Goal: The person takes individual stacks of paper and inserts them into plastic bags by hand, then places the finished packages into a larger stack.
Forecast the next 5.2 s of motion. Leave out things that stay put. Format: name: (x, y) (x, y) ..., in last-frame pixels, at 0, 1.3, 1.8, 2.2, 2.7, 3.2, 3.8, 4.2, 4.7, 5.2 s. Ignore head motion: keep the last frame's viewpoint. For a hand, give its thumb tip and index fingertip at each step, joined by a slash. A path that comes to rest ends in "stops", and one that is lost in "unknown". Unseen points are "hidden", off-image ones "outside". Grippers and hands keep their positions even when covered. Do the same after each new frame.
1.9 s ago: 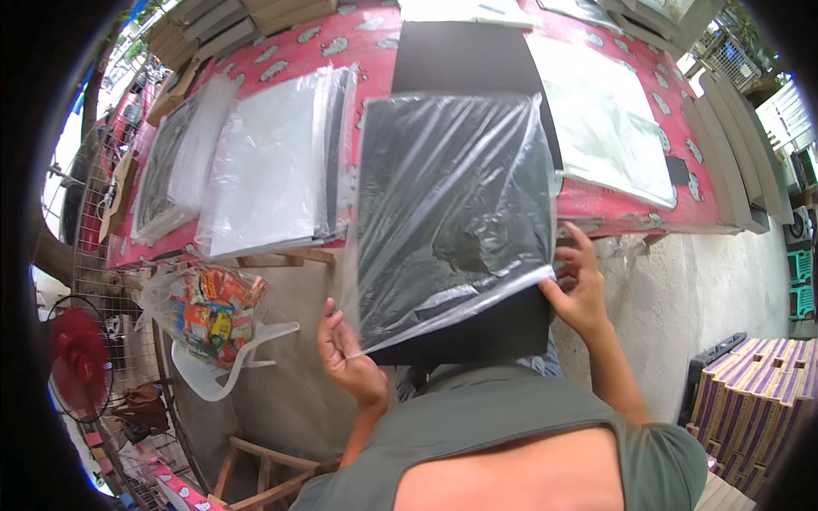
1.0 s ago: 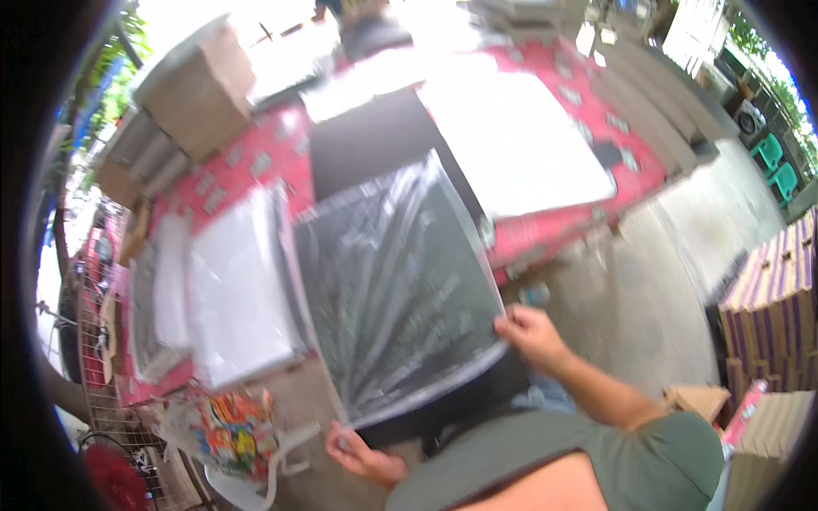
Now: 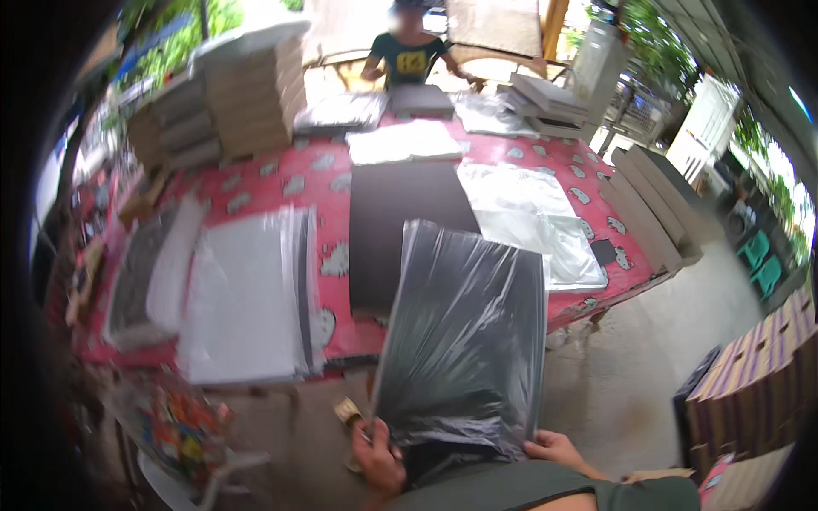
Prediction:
black paper board: (463, 345) (244, 286) stops
clear plastic bag: (463, 335) (247, 287) stops
clear plastic bag: (556, 249) (556, 249) (552, 233) (582, 209) (539, 265) (561, 262) (559, 250) (465, 307) (467, 330) (526, 385)
left hand: (377, 424)/(377, 422) (211, 400)/(209, 399) (243, 312)/(223, 305) (523, 183)/(510, 179) (456, 161)/(456, 171) (546, 194)/(528, 181) (332, 274)/(352, 291) (360, 274)/(378, 263) (378, 281)/(380, 273) (457, 338)/(457, 346)
right hand: (526, 442)/(521, 440) (549, 283)/(559, 269) (568, 182)/(568, 181) (613, 156)/(596, 153) (575, 209)/(571, 210) (580, 161)/(566, 172) (652, 196)/(652, 179) (552, 273)/(569, 222) (453, 284)/(455, 285) (498, 402)/(500, 392)

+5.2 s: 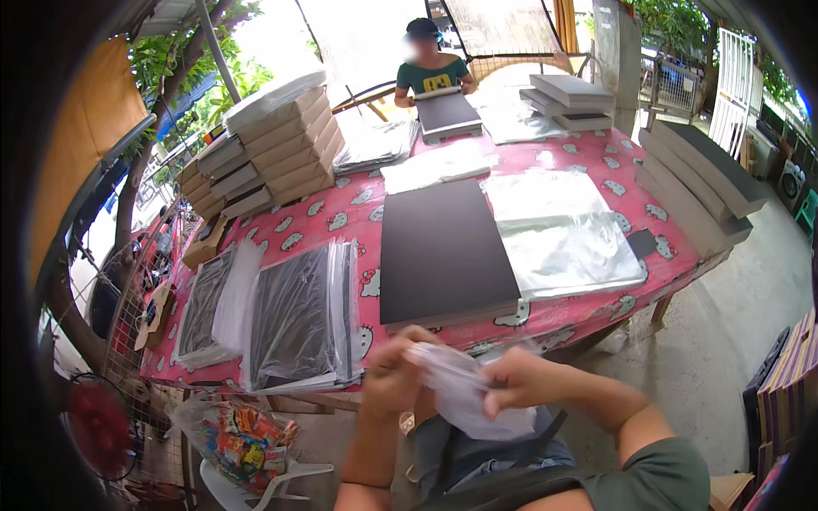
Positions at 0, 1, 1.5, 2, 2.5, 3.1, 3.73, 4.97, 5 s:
clear plastic bag: (467, 390) (433, 412) (427, 397) (446, 315) (464, 390) (456, 379) (444, 308) (433, 256) (445, 271)
black and white paper board: (444, 249) (444, 249) (444, 249) (434, 238) (446, 290) (429, 286) (452, 290) (435, 264) (447, 282)
left hand: (422, 347)/(432, 355) (322, 395)/(371, 365) (355, 377)/(376, 386) (371, 319)/(374, 320) (386, 395)/(378, 402) (375, 395)/(366, 400) (251, 342)/(257, 323) (358, 318)/(350, 300) (365, 328)/(354, 307)
right hand: (482, 409)/(492, 399) (507, 415)/(499, 412) (517, 399)/(507, 396) (515, 294)/(521, 279) (541, 367)/(539, 363) (534, 347)/(533, 342) (586, 243)/(566, 212) (522, 256)/(521, 235) (531, 269)/(526, 253)

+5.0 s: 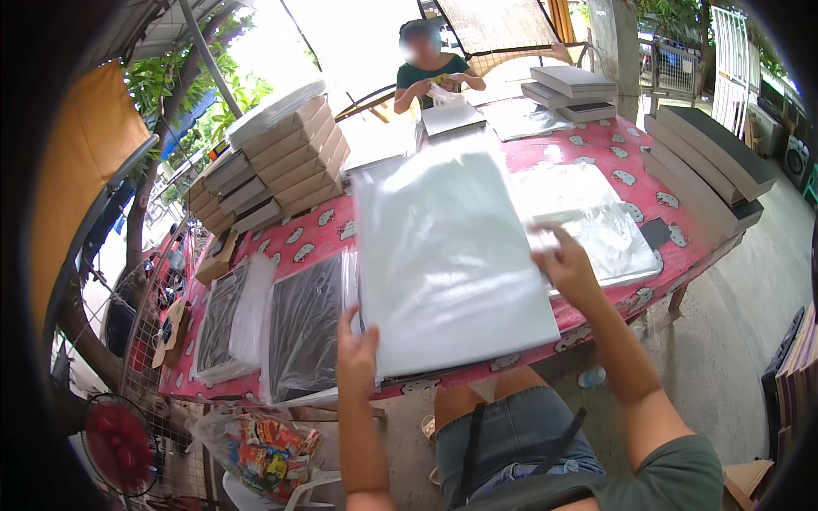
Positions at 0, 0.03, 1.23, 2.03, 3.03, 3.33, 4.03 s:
clear plastic bag: (447, 262) (461, 277) (297, 339) (310, 336) stops
black and white paper board: (450, 271) (463, 290) (297, 342) (310, 336) stops
clear plastic bag: (603, 245) (603, 245) (603, 245) (584, 249) (470, 343) (469, 318) (509, 357)
left hand: (374, 327)/(365, 310) (382, 337)/(370, 316) (259, 407)/(261, 411) (366, 349)/(337, 338) (418, 277)/(421, 279) (447, 281)/(426, 245) (438, 364)/(430, 360)
right hand: (538, 254)/(536, 233) (548, 268)/(543, 251) (432, 406)/(423, 382) (577, 257)/(577, 249) (466, 360)/(481, 300) (477, 263)/(471, 268) (557, 302)/(555, 287)

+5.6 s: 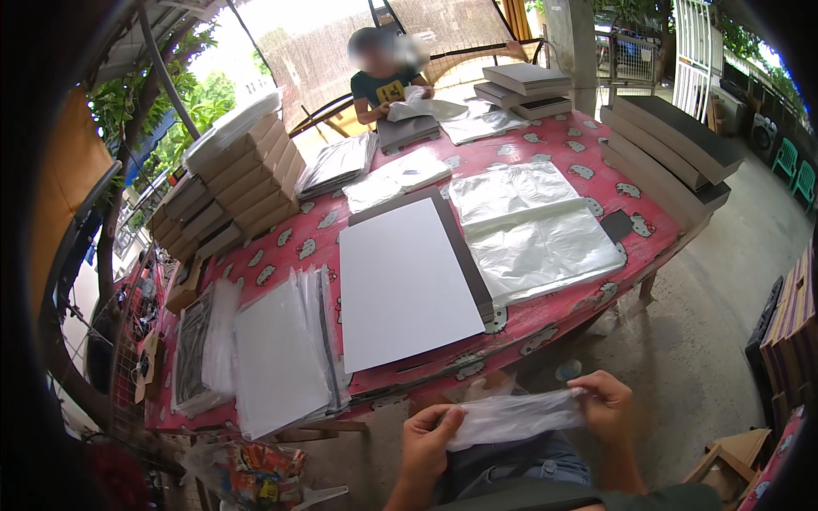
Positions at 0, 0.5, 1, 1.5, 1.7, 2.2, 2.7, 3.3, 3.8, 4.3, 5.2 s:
black and white paper board: (405, 284) (405, 284) (405, 284) (405, 284) (405, 284) (405, 284) (400, 278) (414, 310) (361, 181) (444, 377) (336, 357)
clear plastic bag: (514, 416) (518, 431) (470, 417) (451, 413) (515, 394) (490, 397) (412, 343) (423, 361) (362, 194) (435, 343) (342, 354)
left hand: (456, 409)/(459, 408) (477, 422)/(481, 420) (324, 418)/(369, 373) (329, 444)/(364, 428) (424, 447)/(436, 429) (395, 434)/(401, 421) (342, 354)/(344, 358) (297, 383)/(294, 360) (325, 261)/(324, 257) (423, 445)/(376, 399) (274, 431)/(283, 432)
right hand: (576, 390)/(575, 383) (539, 400)/(537, 398) (580, 376)/(563, 386) (544, 393)/(525, 393) (538, 376)/(527, 376) (544, 333)/(535, 340) (479, 309)/(481, 305) (570, 252)/(539, 252) (454, 205)/(458, 181) (529, 410)/(517, 355) (423, 458)/(399, 439)

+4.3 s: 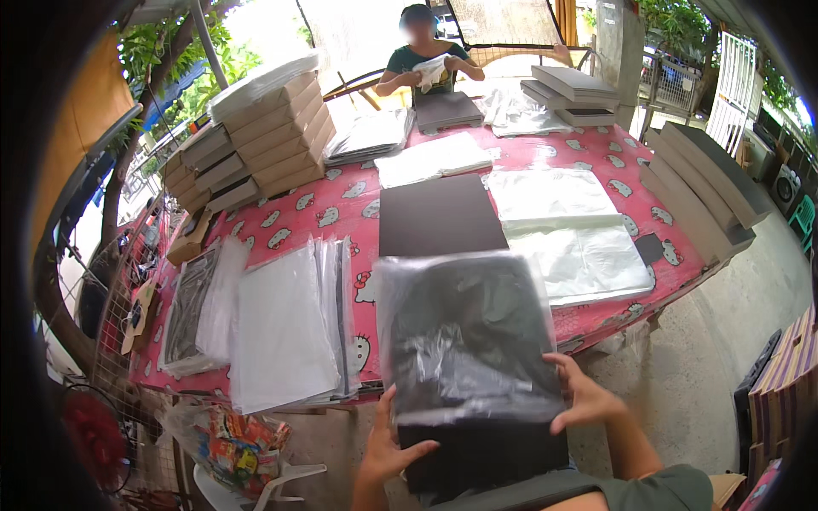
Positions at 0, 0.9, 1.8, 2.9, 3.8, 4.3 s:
black and white paper board: (473, 377) (357, 339) (276, 346) (283, 327) stops
clear plastic bag: (467, 339) (365, 335) (280, 346) (286, 328) stops
clear plastic bag: (582, 259) (582, 259) (582, 259) (582, 259) (512, 378) (509, 351)
left hand: (433, 443)/(391, 388) (273, 408)/(282, 411) (239, 415)/(240, 412) (339, 385)/(317, 363) (507, 353)/(503, 346) (401, 335)/(414, 337)
right hand: (549, 420)/(545, 363) (430, 456)/(411, 435) (328, 401)/(319, 384) (525, 286)/(522, 274) (538, 355)/(551, 334) (595, 298)/(596, 287)

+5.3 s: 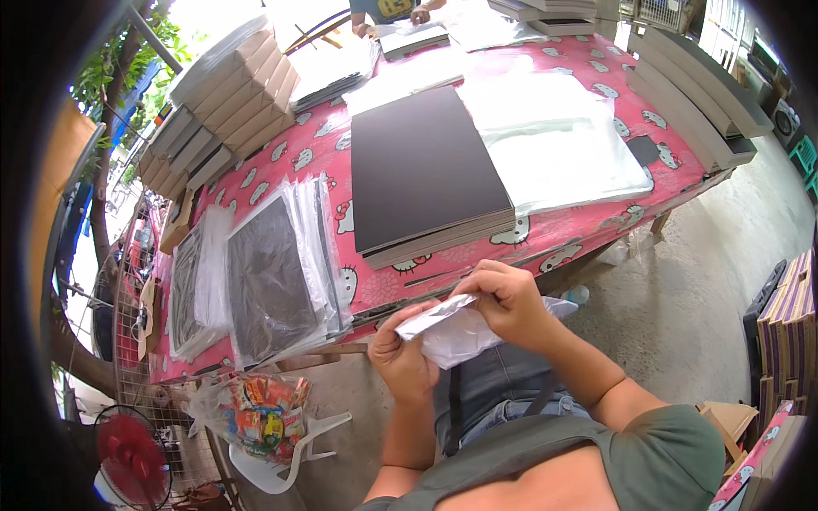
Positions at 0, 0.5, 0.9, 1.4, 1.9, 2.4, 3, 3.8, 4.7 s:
clear plastic bag: (463, 330) (487, 341) (495, 344) (497, 346) (449, 340) (452, 296) (448, 242) (365, 80) (437, 234)
black and white paper board: (424, 166) (424, 166) (424, 166) (424, 166) (424, 166) (424, 166) (428, 160) (366, 67) (460, 283)
left hand: (419, 322)/(416, 309) (446, 339)/(449, 341) (371, 364)/(402, 376) (369, 366)/(396, 349) (358, 354)/(375, 350) (363, 298)/(360, 283) (368, 269)/(363, 260) (280, 166)/(268, 157) (400, 327)/(340, 278)
right hand: (460, 294)/(464, 291) (471, 304)/(471, 301) (524, 371)/(510, 372) (557, 306)/(538, 305) (540, 302)/(524, 303) (533, 273)/(527, 266) (526, 212)/(525, 203) (492, 61)/(491, 67) (539, 238)/(544, 200)

